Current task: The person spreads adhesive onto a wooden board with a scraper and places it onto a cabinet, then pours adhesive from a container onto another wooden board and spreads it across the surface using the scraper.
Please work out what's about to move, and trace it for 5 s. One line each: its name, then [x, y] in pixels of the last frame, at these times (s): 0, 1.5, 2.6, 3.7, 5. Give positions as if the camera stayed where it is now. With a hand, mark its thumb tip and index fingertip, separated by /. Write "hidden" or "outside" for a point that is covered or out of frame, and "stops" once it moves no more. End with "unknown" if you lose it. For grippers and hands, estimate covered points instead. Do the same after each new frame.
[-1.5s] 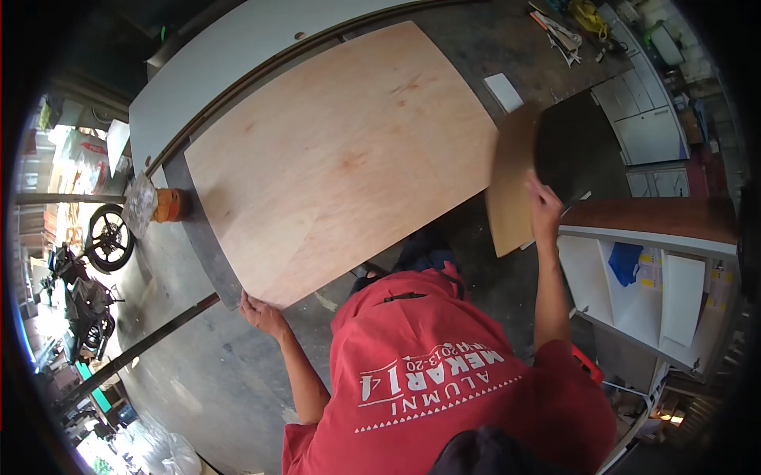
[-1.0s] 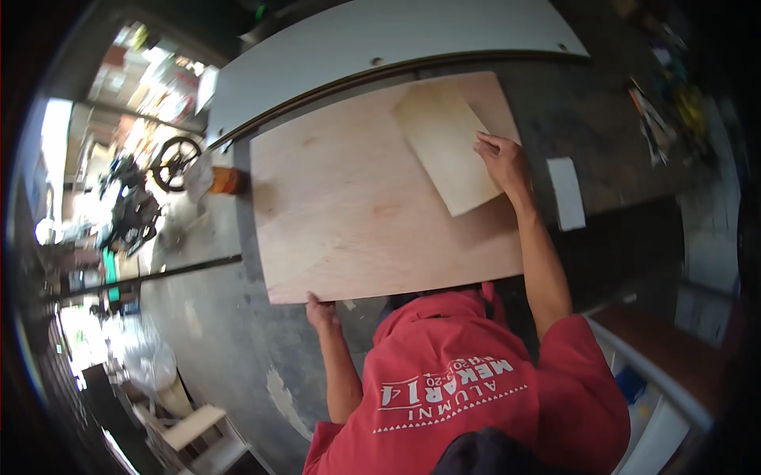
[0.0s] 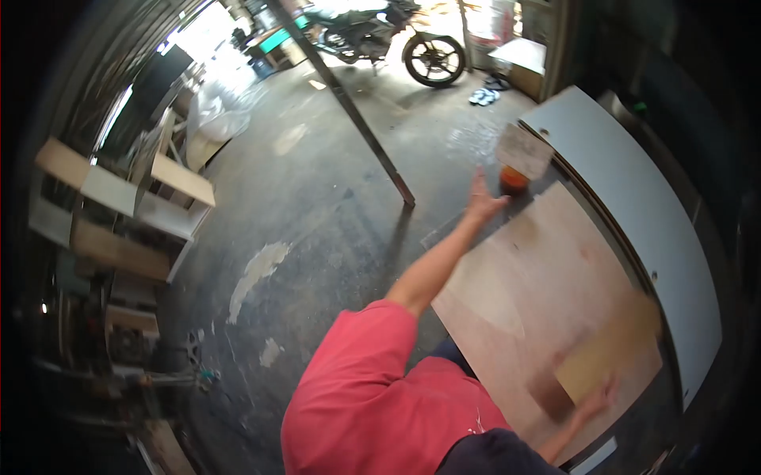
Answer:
tan veneer sheet: [606, 348] [646, 426] stops
orange adhesive container: [515, 177] [618, 412] [676, 368] [657, 307] [503, 176]
flat glue-stained scraper: [523, 151] [648, 407] outside [625, 471] [597, 335]
left hand: [507, 196]/[477, 162] [618, 411]/[623, 391] [670, 373]/[678, 355] [649, 315]/[661, 289] [503, 179]/[499, 161]
right hand: [607, 377]/[617, 370] [636, 425]/[647, 416] outside outside/[616, 472] [592, 349]/[596, 342]

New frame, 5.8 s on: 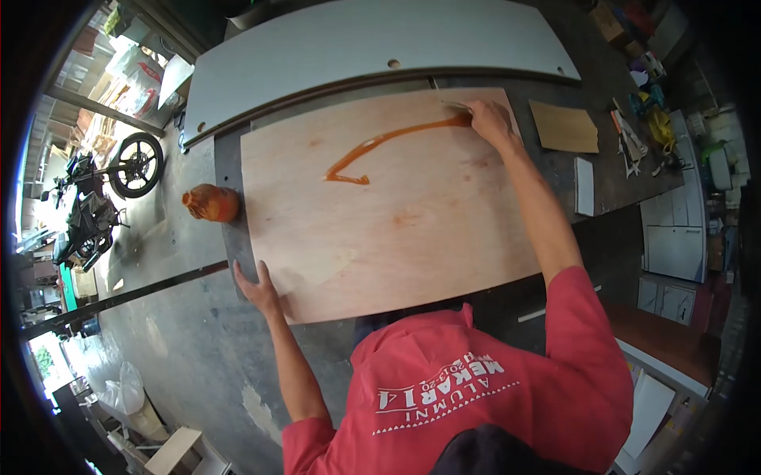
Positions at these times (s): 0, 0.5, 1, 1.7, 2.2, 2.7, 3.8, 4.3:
flat glue-stained scraper: [459, 110] [478, 223] [505, 283] [456, 101] [455, 95] [460, 108] [506, 142] [486, 114]
left hand: [260, 262]/[235, 260] [280, 279]/[258, 278] [280, 283]/[258, 279] [275, 280]/[255, 278] [274, 280]/[256, 277] [274, 279]/[257, 277] [393, 352]/[386, 350] [522, 341]/[515, 342]
right hand: [476, 110]/[464, 103] [492, 231]/[479, 223] [519, 289]/[516, 275] [468, 106]/[457, 96] [463, 99]/[453, 91] [474, 114]/[462, 107] [515, 147]/[509, 136] [498, 106]/[484, 112]

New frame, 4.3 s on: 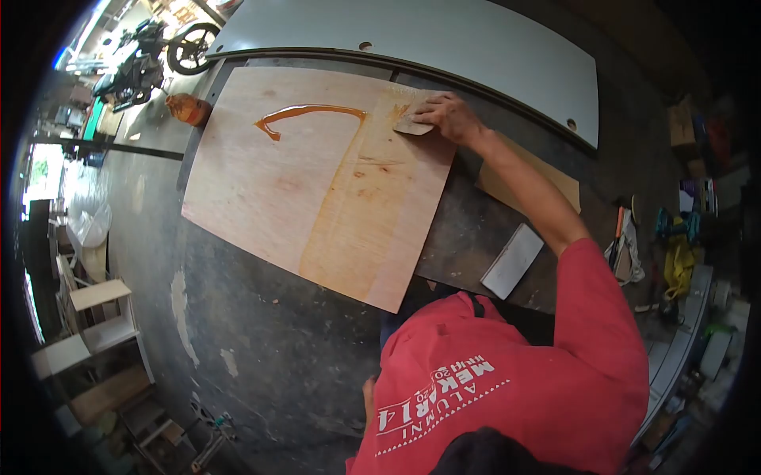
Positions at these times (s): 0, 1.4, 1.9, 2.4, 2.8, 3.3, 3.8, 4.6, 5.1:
flat glue-stained scraper: [415, 120] [439, 156] [418, 163] [410, 240] [426, 281] [399, 222] [383, 287] [384, 315] [417, 333]
left hand: [378, 373]/[374, 370] [444, 375]/[443, 371] [454, 372]/[452, 371] [430, 373]/[425, 370] [456, 370]/[449, 367] [446, 371]/[440, 368] [457, 370]/[451, 368] [443, 375]/[438, 373] [451, 370]/[448, 367]
right hand: [434, 117]/[414, 118] [462, 146]/[440, 151] [446, 166]/[426, 168] [429, 233]/[414, 234] [441, 264]/[420, 269] [411, 227]/[397, 224] [399, 283]/[384, 283] [401, 311]/[385, 311] [434, 320]/[416, 327]

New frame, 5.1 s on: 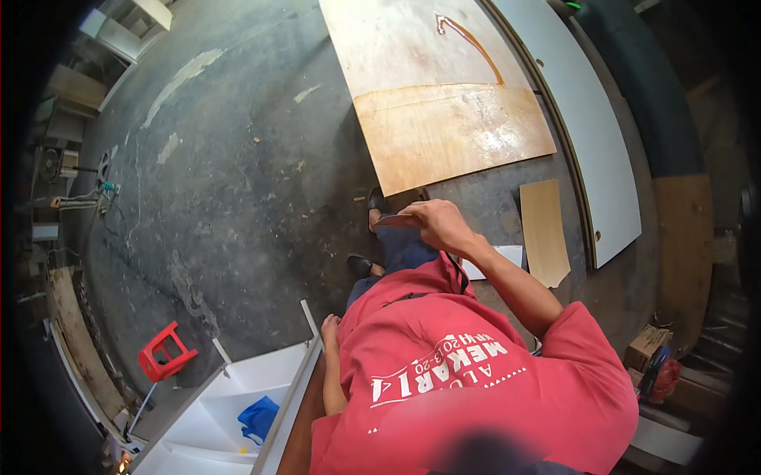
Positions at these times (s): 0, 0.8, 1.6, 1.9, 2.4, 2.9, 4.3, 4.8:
flat glue-stained scraper: [396, 221] [497, 71] [514, 161] [538, 138] [513, 92] [540, 134] [527, 162] [526, 135]
left hand: [335, 318]/[334, 314] [320, 306]/[315, 304] [327, 316]/[322, 311] [321, 307]/[317, 302] [320, 298]/[313, 294] [324, 302]/[317, 297] [326, 309]/[325, 304] [320, 307]/[315, 302]
right hand: [420, 224]/[401, 215] [503, 74]/[499, 68] [535, 169]/[518, 161] [557, 148]/[542, 134] [536, 96]/[519, 87] [558, 143]/[543, 131] [551, 168]/[533, 160] [539, 145]/[535, 133]

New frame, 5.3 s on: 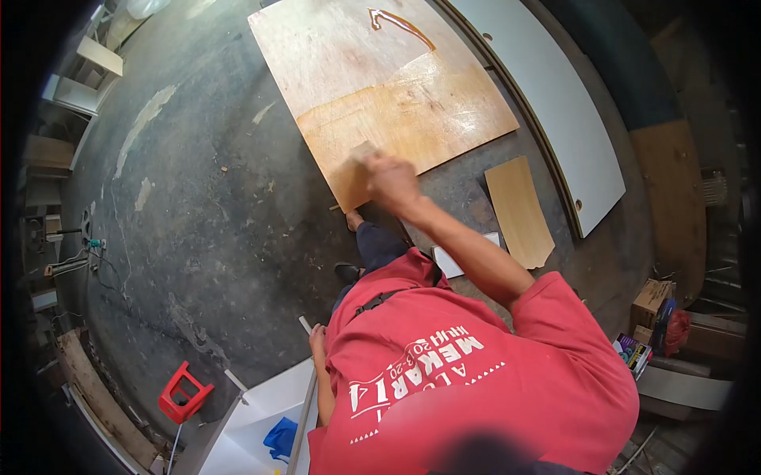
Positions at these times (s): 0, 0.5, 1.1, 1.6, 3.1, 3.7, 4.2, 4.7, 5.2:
flat glue-stained scraper: [365, 156] [444, 156] [398, 156] [439, 67] [348, 124] [375, 136] [358, 140] [333, 185] [381, 147]
left hand: [322, 326]/[316, 320] [315, 331]/[310, 328] [326, 334]/[321, 329] [329, 336]/[324, 332] [347, 346]/[344, 343] [319, 332]/[314, 329] [339, 342]/[333, 338] [319, 337]/[315, 333] [328, 340]/[325, 336]
right hand: [373, 176]/[364, 161] [461, 160]/[444, 160] [402, 161]/[385, 151] [446, 70]/[443, 66] [359, 123]/[344, 123] [401, 133]/[380, 146] [372, 151]/[358, 141] [347, 193]/[331, 183] [406, 153]/[390, 145]

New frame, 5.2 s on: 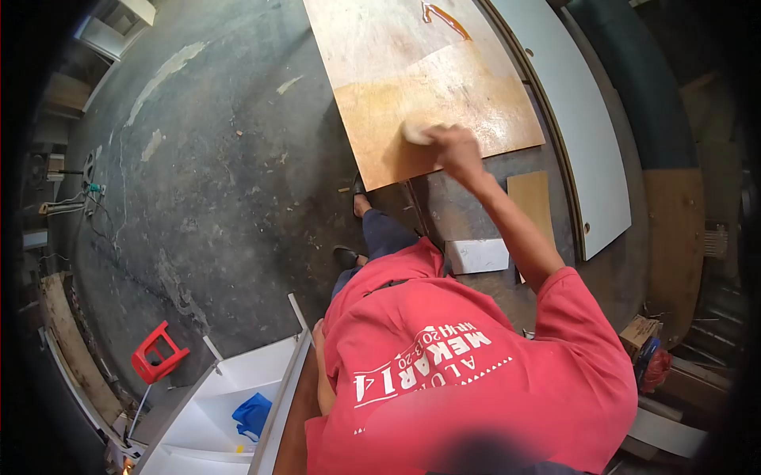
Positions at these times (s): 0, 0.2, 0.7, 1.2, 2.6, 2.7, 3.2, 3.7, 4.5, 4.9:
flat glue-stained scraper: [417, 133] [427, 163] [480, 146] [501, 102] [470, 38] [497, 54] [459, 38] [309, 42] [498, 47] [507, 51]
left hand: [319, 320]/[315, 315] [310, 311]/[307, 309] [317, 317]/[312, 312] [302, 312]/[298, 308] [200, 212]/[200, 213] [198, 186]/[198, 188] outside outside outside outside
right hand: [440, 143]/[426, 132] [446, 173]/[427, 174] [490, 169]/[484, 154] [498, 114]/[497, 105] [485, 45]/[473, 40] [504, 62]/[492, 56] [456, 46]/[456, 43] [314, 51]/[321, 46] [498, 53]/[502, 50] [509, 56]/[511, 53]

